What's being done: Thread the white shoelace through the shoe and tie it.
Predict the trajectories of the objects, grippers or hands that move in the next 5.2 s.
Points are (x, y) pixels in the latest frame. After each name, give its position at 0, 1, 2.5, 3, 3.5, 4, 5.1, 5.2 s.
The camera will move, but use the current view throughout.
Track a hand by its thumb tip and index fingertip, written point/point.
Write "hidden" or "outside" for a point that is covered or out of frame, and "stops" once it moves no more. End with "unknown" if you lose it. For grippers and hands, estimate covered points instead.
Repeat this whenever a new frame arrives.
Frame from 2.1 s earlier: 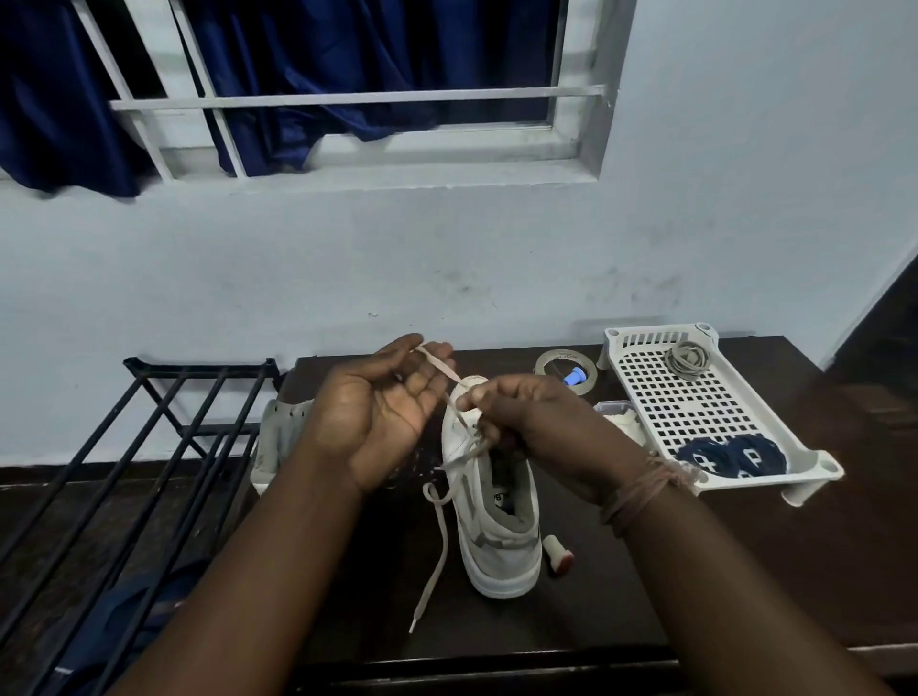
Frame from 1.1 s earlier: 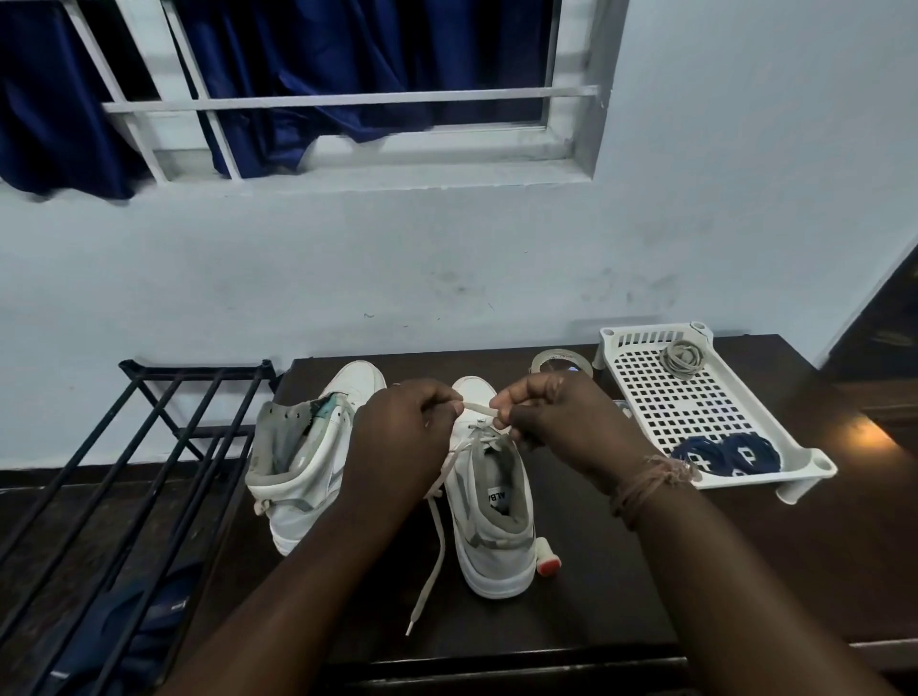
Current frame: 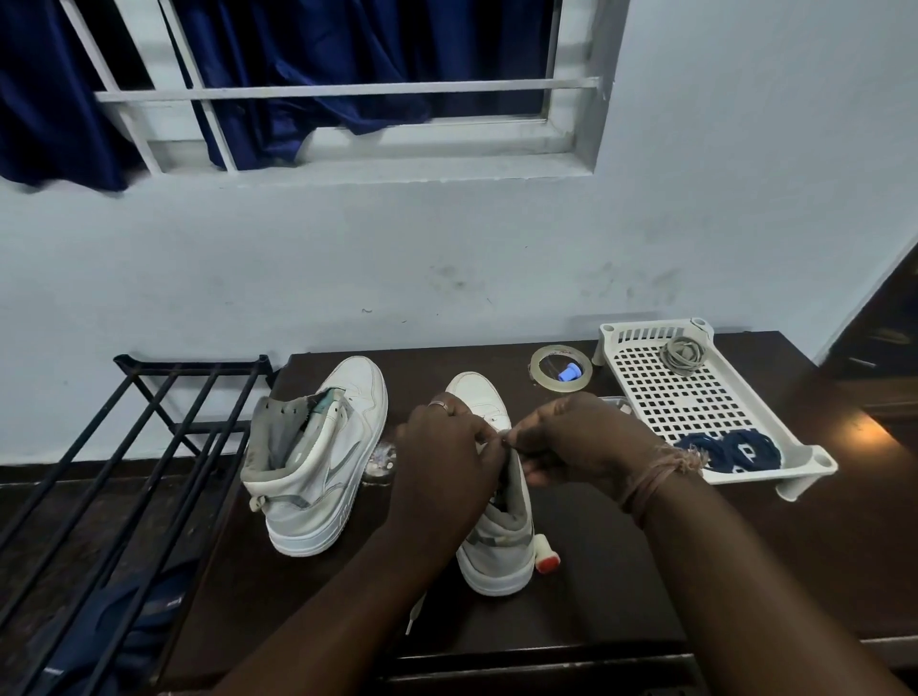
white sneaker with lace: (498, 502) (490, 492) stops
left hand: (495, 440)/(489, 451) (496, 458)/(468, 437) (477, 427)/(469, 414) (466, 437)/(462, 433) (443, 425)/(450, 441) (430, 426)/(437, 438) (461, 431)/(476, 438) (459, 428)/(465, 441)
right hand: (514, 439)/(514, 452) (568, 396)/(558, 418) (548, 460)/(550, 460) (548, 457)/(566, 444) (544, 432)/(536, 429) (559, 416)/(558, 447) (527, 431)/(539, 455) (540, 434)/(543, 446)

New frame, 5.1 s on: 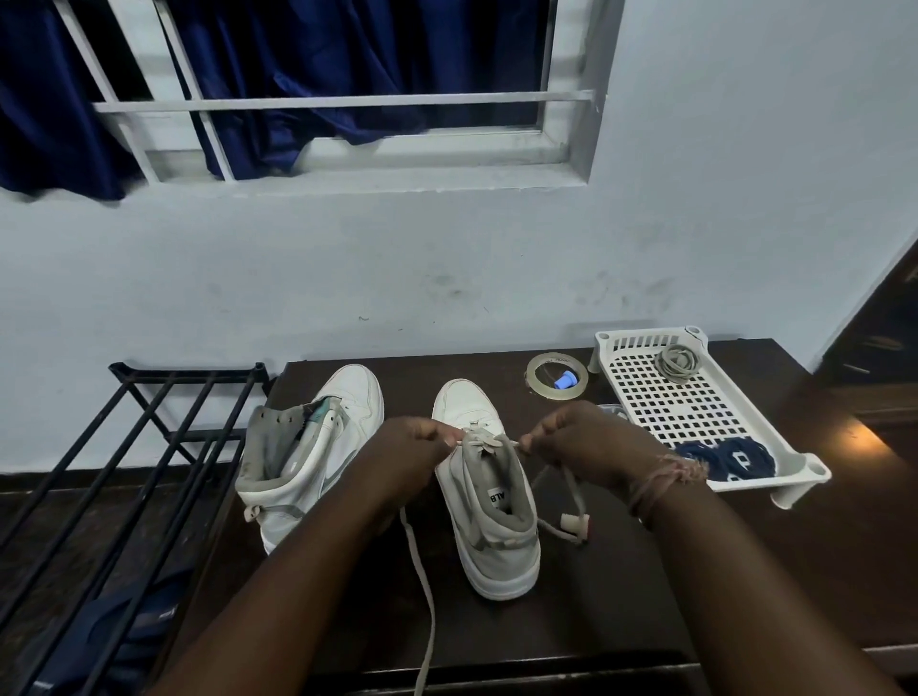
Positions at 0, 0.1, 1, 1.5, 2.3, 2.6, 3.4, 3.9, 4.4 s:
white shoelace: (485, 441) (486, 441) (480, 437) (475, 404) (494, 264) (524, 274) (470, 229) (465, 236) (457, 266)
left hand: (456, 440)/(471, 447) (455, 437)/(460, 450) (447, 407)/(453, 417) (445, 359)/(465, 348) (483, 202)/(498, 176) (436, 83)/(456, 110) outside outside (437, 63)/(459, 66)
right hand: (522, 440)/(534, 464) (535, 443)/(538, 454) (511, 390)/(546, 430) (485, 324)/(481, 360) (526, 144)/(501, 122) (535, 72)/(528, 102) outside outside/(450, 13) (452, 31)/(473, 88)

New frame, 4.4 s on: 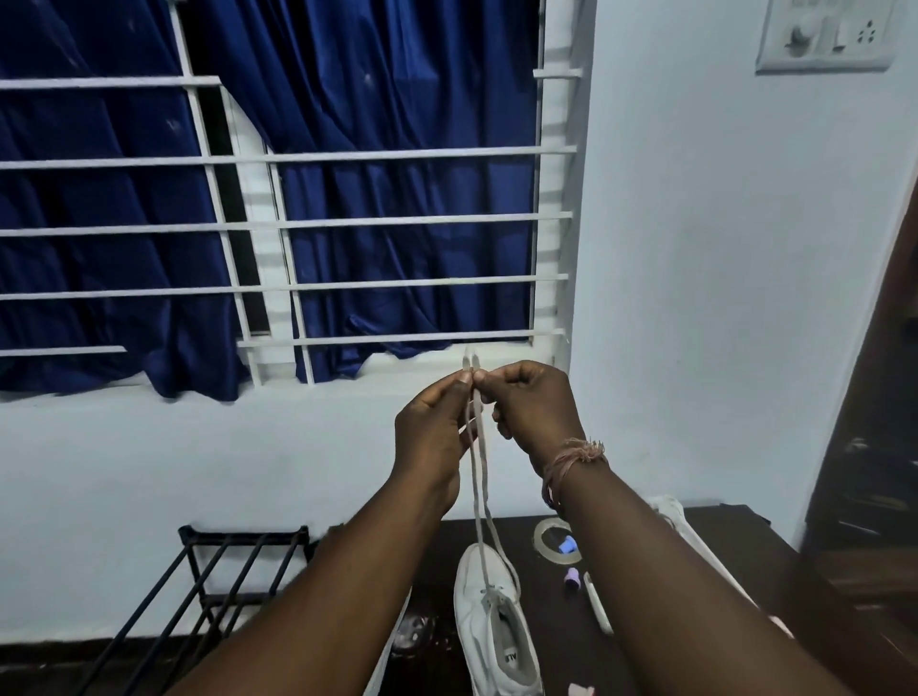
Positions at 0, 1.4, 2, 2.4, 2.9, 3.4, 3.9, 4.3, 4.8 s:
white shoelace: (480, 481) (475, 574) (482, 588) (472, 601) (470, 597) (484, 593) (493, 605) (487, 598) (486, 599)
left hand: (470, 380)/(480, 378) (478, 548)/(489, 544) (484, 567)/(494, 562) (476, 564)/(485, 567) (478, 586)/(474, 565) (475, 581)/(482, 589) (477, 619)/(485, 632) (475, 599)/(488, 610) (483, 579)/(495, 596)
right hand: (477, 371)/(487, 390) (480, 582)/(470, 581) (491, 576)/(485, 580) (479, 579)/(474, 556) (487, 574)/(474, 585) (501, 596)/(486, 598) (506, 620)/(507, 606) (511, 601)/(501, 576) (506, 574)/(499, 585)

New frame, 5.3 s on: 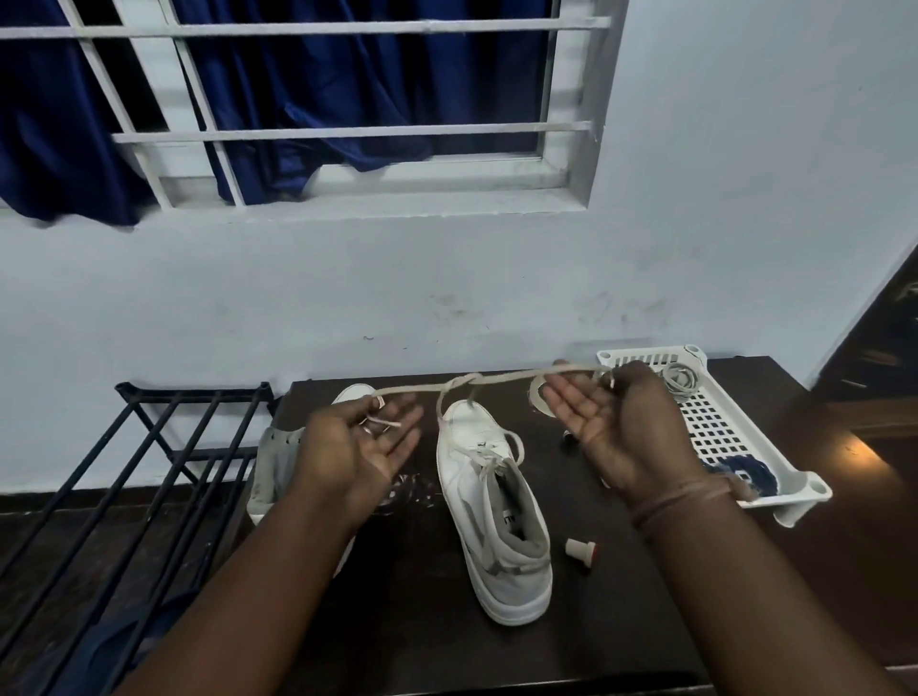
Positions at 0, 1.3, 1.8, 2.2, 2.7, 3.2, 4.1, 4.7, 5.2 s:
white shoelace: (470, 385) (492, 460) (495, 463) (495, 457) (495, 459) (488, 442) (481, 459) stops
left hand: (382, 401)/(386, 402) (420, 457)/(413, 478) (484, 467)/(497, 457) (471, 448)/(464, 460) (456, 440)/(451, 473) (469, 387)/(487, 377) (461, 403)/(471, 381) (460, 415)/(477, 389) (455, 411)/(472, 388)
right hand: (603, 373)/(595, 373) (580, 443)/(603, 464) (537, 462)/(531, 479) (527, 444)/(536, 465) (535, 407)/(552, 458) (513, 373)/(494, 369) (533, 453)/(539, 474) (512, 470)/(541, 486) (536, 408)/(540, 425)

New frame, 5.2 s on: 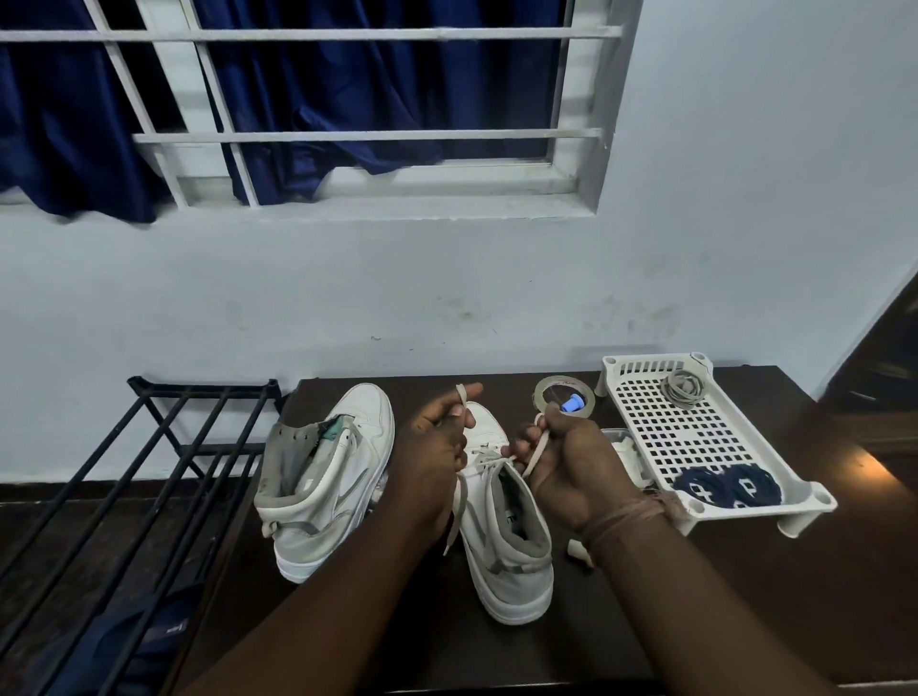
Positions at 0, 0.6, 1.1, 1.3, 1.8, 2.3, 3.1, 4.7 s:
white shoelace: (491, 458) (492, 424) (491, 430) (486, 433) (491, 442) (491, 441) (485, 457) (507, 466)
left hand: (460, 412)/(478, 389) (495, 428)/(482, 417) (494, 436)/(488, 437) (490, 430)/(499, 435) (493, 447)/(508, 428) (487, 435)/(496, 439) (493, 435)/(500, 445) (461, 440)/(472, 452)
right hand: (541, 411)/(544, 427) (508, 433)/(488, 419) (499, 438)/(496, 426) (499, 423)/(501, 425) (497, 426)/(506, 431) (507, 447)/(504, 460) (510, 435)/(515, 451) (609, 575)/(614, 503)

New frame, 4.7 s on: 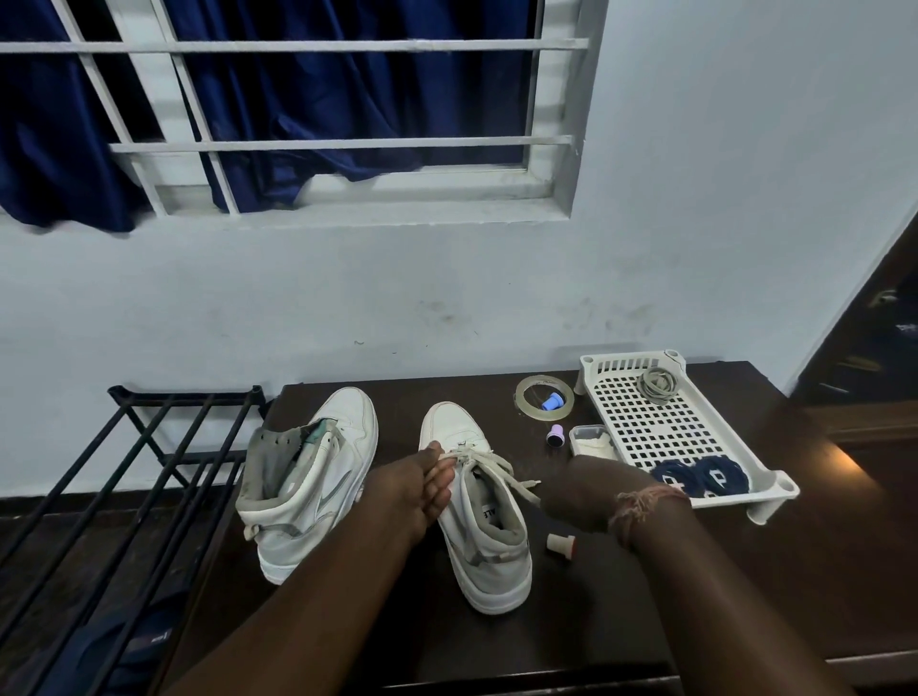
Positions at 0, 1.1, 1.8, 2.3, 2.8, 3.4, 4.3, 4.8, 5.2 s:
white sneaker with lace: (478, 509) (478, 509) (478, 509) (482, 517) (465, 522) (475, 528) (462, 517) (419, 513) (303, 495)
white sneaker with teal tongue: (307, 481) (307, 481) (307, 481) (307, 481) (307, 481) (307, 481) (307, 481) (309, 478) (198, 378)
white shoelace: (485, 464) (484, 451) (473, 460) (468, 464) (457, 460) (480, 475) (471, 467) (434, 455) (320, 452)
left hand: (441, 440)/(451, 451) (463, 452)/(478, 451) (466, 461)/(473, 469) (484, 501)/(482, 512) (435, 468)/(446, 456) (487, 486)/(465, 481) (369, 440)/(379, 434) (302, 457)/(304, 456) (195, 403)/(208, 394)
right hand: (580, 565)/(587, 496) (511, 416)/(529, 447) (502, 466)/(501, 468) (496, 473)/(493, 484) (527, 470)/(529, 486) (496, 532)/(508, 516) (494, 488)/(499, 491) (450, 482)/(461, 484) (330, 482)/(339, 474)

